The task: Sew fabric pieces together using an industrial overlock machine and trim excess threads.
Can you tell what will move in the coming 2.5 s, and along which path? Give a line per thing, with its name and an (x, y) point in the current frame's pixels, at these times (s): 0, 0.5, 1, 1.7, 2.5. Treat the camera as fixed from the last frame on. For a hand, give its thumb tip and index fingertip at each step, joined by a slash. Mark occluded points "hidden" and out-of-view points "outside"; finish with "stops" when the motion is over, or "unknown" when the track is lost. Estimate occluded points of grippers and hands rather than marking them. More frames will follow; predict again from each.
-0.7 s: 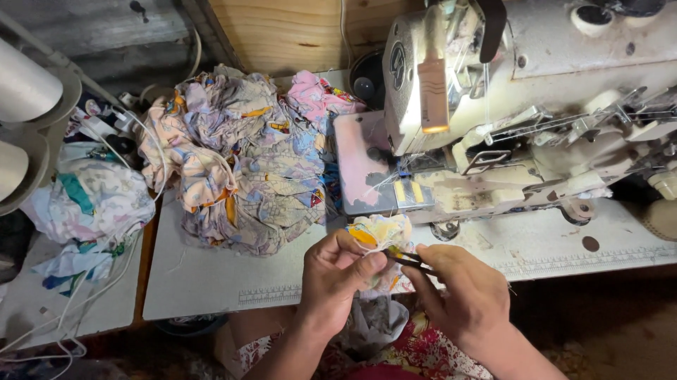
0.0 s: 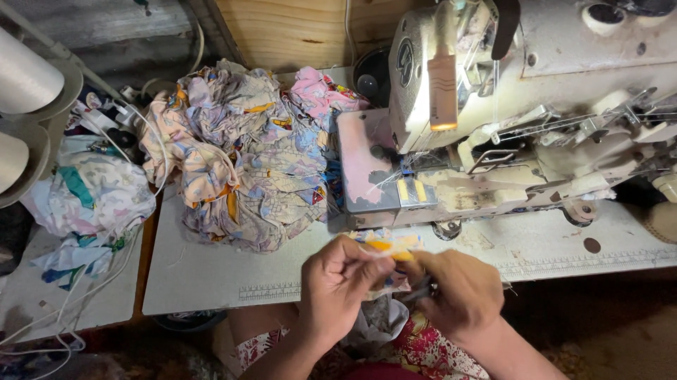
peach patterned garment with orange trim: (388, 261) (387, 246) (372, 258) (280, 212) (324, 286)
red and black thread snips: (424, 266) (422, 266) (489, 248) (540, 251) (540, 251)
left hand: (387, 264)/(373, 268) (373, 240)/(372, 248) (345, 230)/(349, 216) (319, 101)/(314, 80) (290, 156)/(299, 142)
right hand: (406, 271)/(408, 257) (405, 270)/(429, 253) (466, 249)/(474, 230) (378, 294)/(376, 267) (426, 296)/(420, 310)

